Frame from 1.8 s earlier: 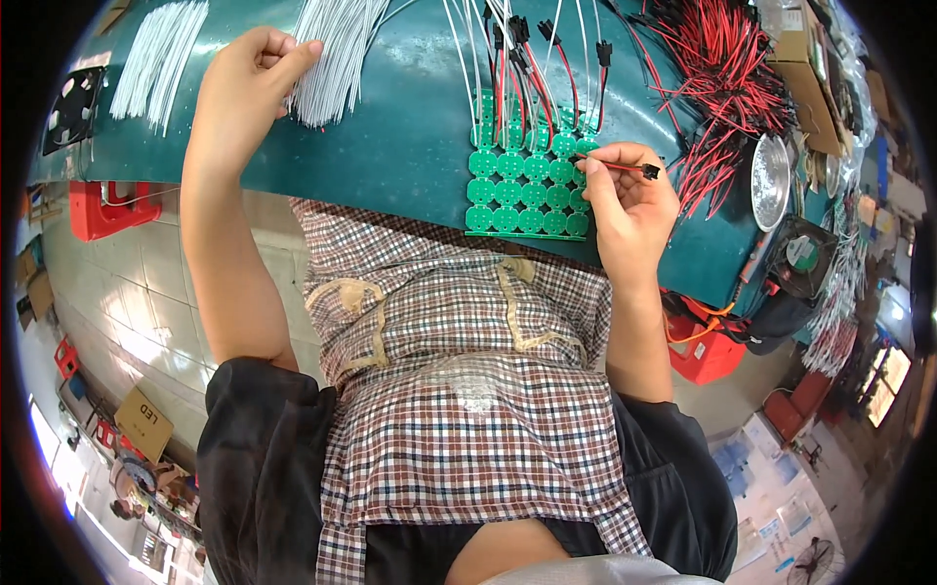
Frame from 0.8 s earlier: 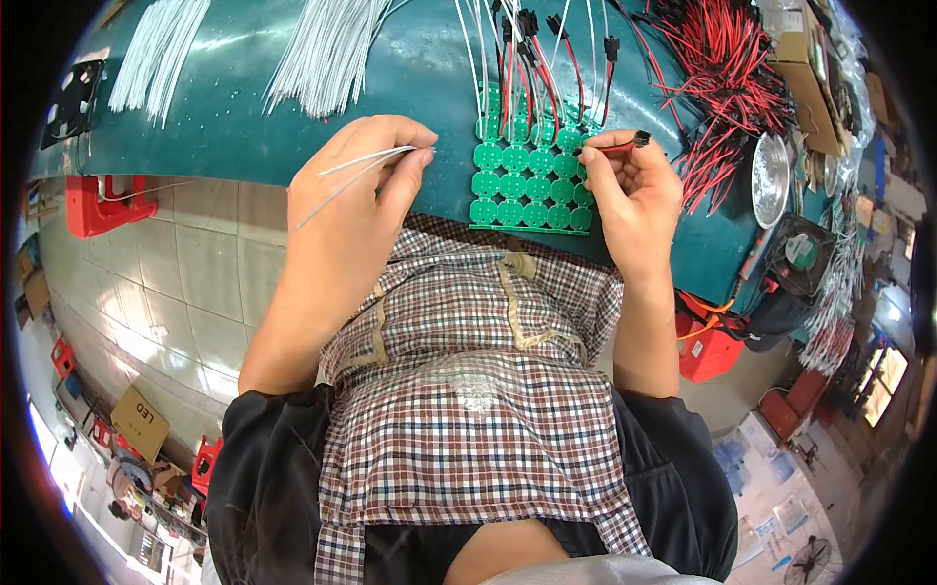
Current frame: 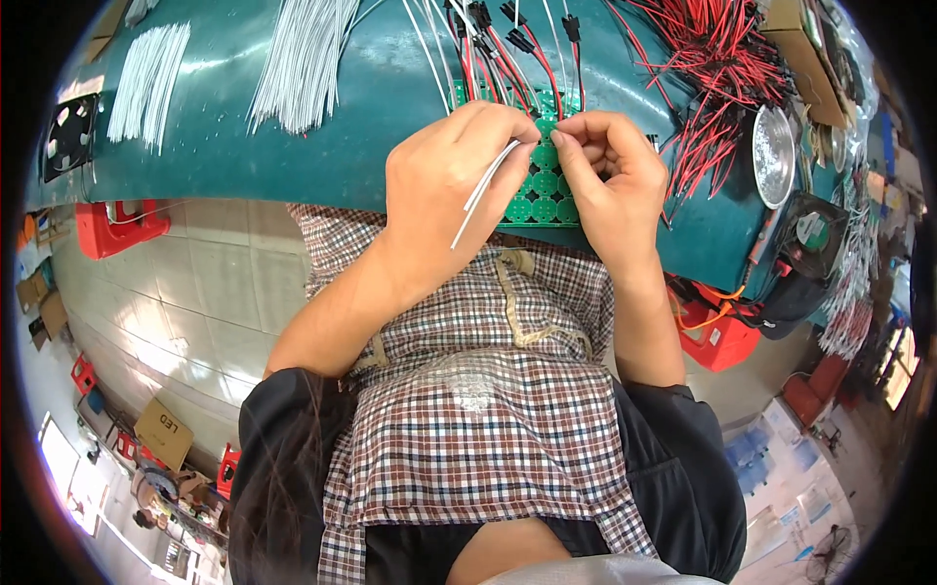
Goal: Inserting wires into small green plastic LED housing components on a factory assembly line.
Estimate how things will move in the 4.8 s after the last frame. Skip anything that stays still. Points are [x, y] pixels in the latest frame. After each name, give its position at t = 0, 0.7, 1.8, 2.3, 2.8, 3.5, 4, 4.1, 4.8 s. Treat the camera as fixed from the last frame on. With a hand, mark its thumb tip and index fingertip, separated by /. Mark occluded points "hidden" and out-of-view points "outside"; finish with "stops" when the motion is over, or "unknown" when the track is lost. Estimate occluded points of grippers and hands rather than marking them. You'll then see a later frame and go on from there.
red-black wire with plug: hidden [647, 164] [669, 149] [662, 121] [657, 118] [651, 152] [645, 166] [638, 165] [635, 144]
pair of white wires: [485, 184] [483, 187] [536, 72] [531, 61] [542, 81] stops
pair of white wires: hidden hidden hidden hidden hidden [154, 88] [269, 80] [255, 89] [282, 83]
left hand: [522, 149]/[523, 141] [523, 145]/[521, 137] [536, 136]/[511, 132] [534, 130]/[517, 125] [357, 71]/[333, 73] [164, 87]/[153, 101] [277, 62]/[268, 71] [271, 65]/[263, 74] [305, 90]/[302, 82]
right hand: [558, 138]/[565, 129] [663, 190]/[677, 192] [670, 152]/[661, 131] [642, 131]/[631, 121] [635, 135]/[631, 118] [621, 151]/[629, 142] [600, 158]/[601, 148] [597, 159]/[599, 149] [603, 151]/[604, 140]

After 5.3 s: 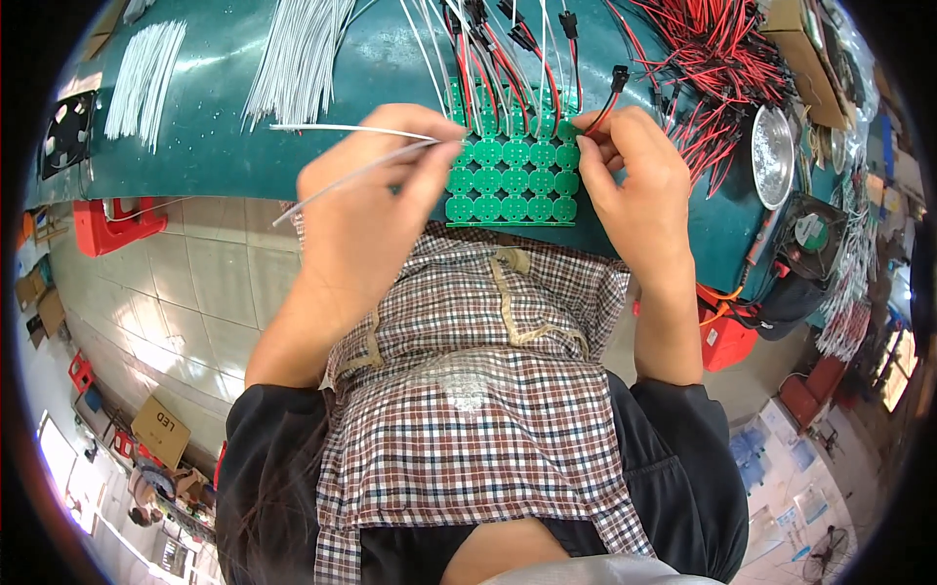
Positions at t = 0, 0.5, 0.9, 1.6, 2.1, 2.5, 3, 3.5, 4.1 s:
red-black wire with plug: [605, 110] [547, 90] [540, 89] [540, 89] [540, 89] hidden hidden hidden hidden
red-black wire with plug: hidden hidden hidden [653, 142] [675, 136] [677, 133] [670, 118] [661, 107] [668, 133]
pair of white wires: [373, 151] [502, 168] [502, 168] [536, 86] [568, 45] [537, 37] [568, 46] stops
left hand: [451, 144]/[448, 132] [541, 144]/[541, 139] [541, 140]/[540, 131] [559, 146]/[538, 137] [553, 133]/[528, 127] [545, 147]/[528, 144] [500, 156]/[474, 157] [164, 98]/[157, 106] [168, 92]/[160, 103]
right hand: [586, 141]/[588, 126] [578, 136]/[583, 125] [605, 138]/[616, 135] [659, 149]/[664, 155] [679, 138]/[679, 145] [677, 138]/[679, 144] [673, 111]/[681, 112] [658, 104]/[656, 103] [645, 136]/[645, 127]

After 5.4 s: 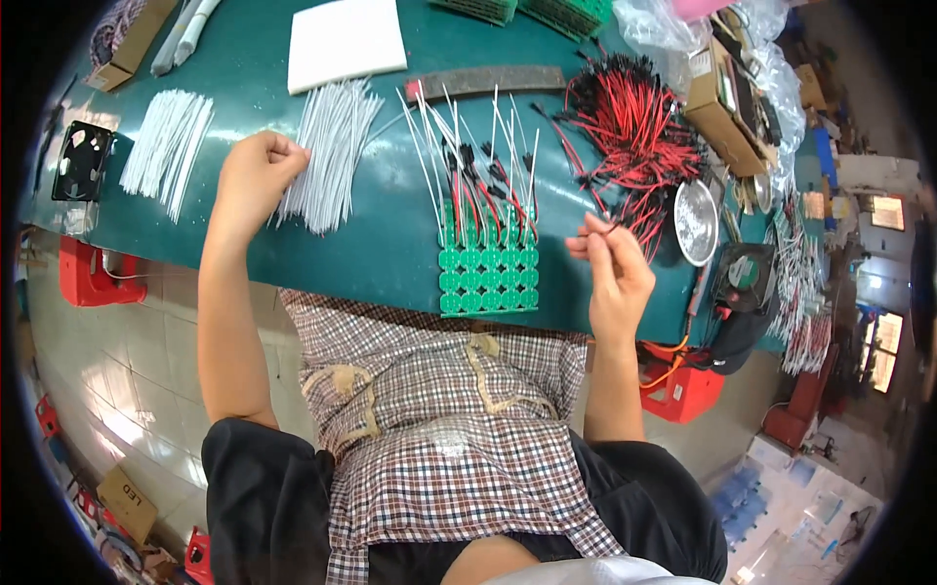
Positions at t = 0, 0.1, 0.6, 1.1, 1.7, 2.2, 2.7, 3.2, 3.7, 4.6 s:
red-black wire with plug: [606, 230] [598, 234] [527, 264] [512, 275] [492, 281] [486, 273] [443, 222] stops
red-black wire with plug: hidden hidden hidden hidden hidden hidden hidden [598, 209] [610, 241] [531, 257]
pair of white wires: [294, 168] [294, 164] [282, 155] [355, 230] [364, 271] [379, 270] [383, 268] [394, 264] [435, 203] [444, 207]
left hand: [303, 150]/[290, 161] [302, 151]/[290, 160] [292, 157]/[287, 160] [390, 244]/[384, 232] [417, 266]/[416, 254] [435, 263]/[432, 256] [434, 263]/[430, 255] [438, 265]/[432, 259] [449, 262]/[431, 256] [353, 199]/[339, 191]
right hand: [595, 234]/[591, 215] [575, 242]/[574, 225] [515, 268]/[514, 257] [494, 270]/[497, 258] [487, 272]/[485, 262] [479, 269]/[482, 258] [473, 260]/[475, 252] [602, 223]/[610, 214] [621, 214]/[622, 220] [505, 258]/[510, 254]

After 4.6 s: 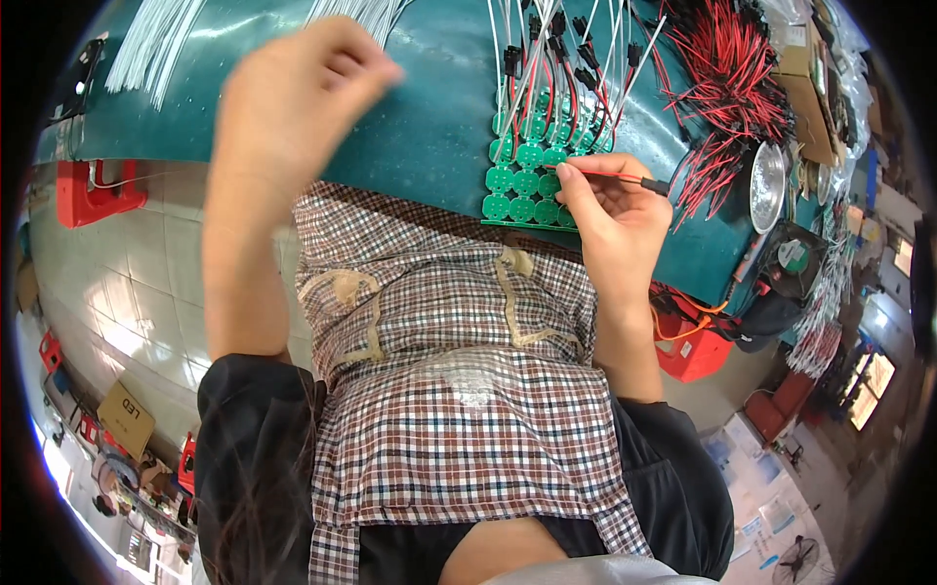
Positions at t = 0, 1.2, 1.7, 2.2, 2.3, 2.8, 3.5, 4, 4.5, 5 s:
red-black wire with plug: [609, 175] [601, 173] [576, 180] [557, 123] [555, 123] [547, 119] stops
red-black wire with plug: hidden hidden hidden hidden hidden hidden [669, 152] [687, 173] [680, 173] [665, 180]
pair of white wires: hidden [254, 73] [278, 64] [348, 86] [365, 117] [389, 169] [434, 191] [453, 186] [467, 139] [503, 97]
left hand: [378, 74]/[360, 64] [267, 24]/[251, 26] [291, 29]/[274, 37] [380, 94]/[364, 93] [405, 127]/[390, 124] [474, 170]/[471, 156] [491, 164]/[490, 156] [496, 168]/[496, 157] [502, 168]/[500, 153] [509, 164]/[504, 147]
right hand: [563, 170]/[569, 166] [557, 167]/[563, 163] [543, 170]/[550, 160] [542, 169]/[552, 152] [545, 167]/[552, 151] [571, 166]/[580, 162] [671, 170]/[676, 174] [683, 170]/[691, 163] [682, 170]/[686, 162] [641, 178]/[652, 173]

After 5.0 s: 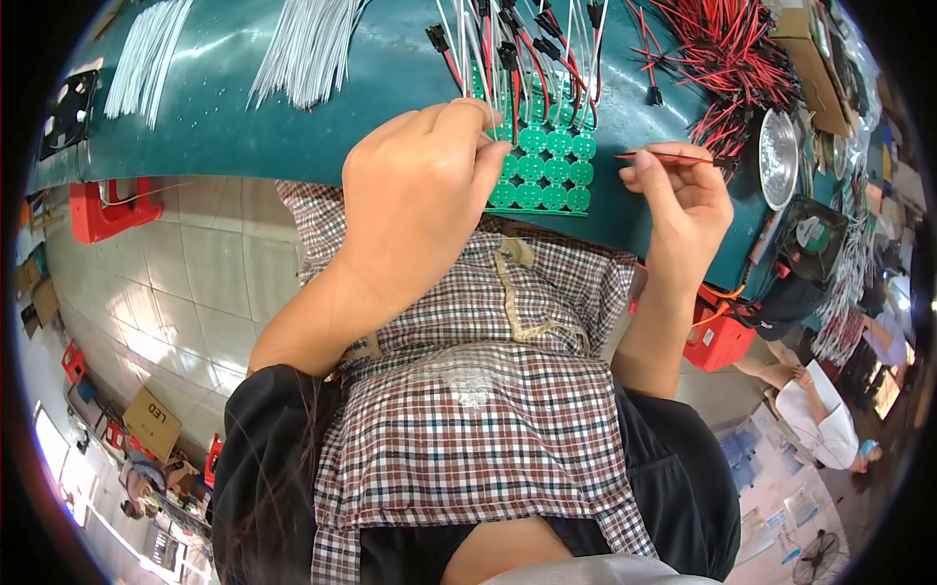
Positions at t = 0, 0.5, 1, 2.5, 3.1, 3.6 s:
red-black wire with plug: [666, 156] [605, 180] [597, 192] [578, 138] [550, 100] [554, 95]
pair of white wires: [483, 80] [495, 73] [461, 73] stops
pair of white wires: hidden hidden hidden [272, 59] [249, 64] [344, 156]
left hand: [494, 148]/[485, 130] [500, 143]/[480, 131] [420, 103]/[399, 98] [281, 44]/[266, 54] [270, 67]/[266, 59] [433, 138]/[430, 124]
right hand: [640, 156]/[652, 151] [571, 167]/[586, 161] [573, 167]/[578, 161] [557, 154]/[571, 150] [549, 145]/[563, 146] [558, 154]/[564, 145]

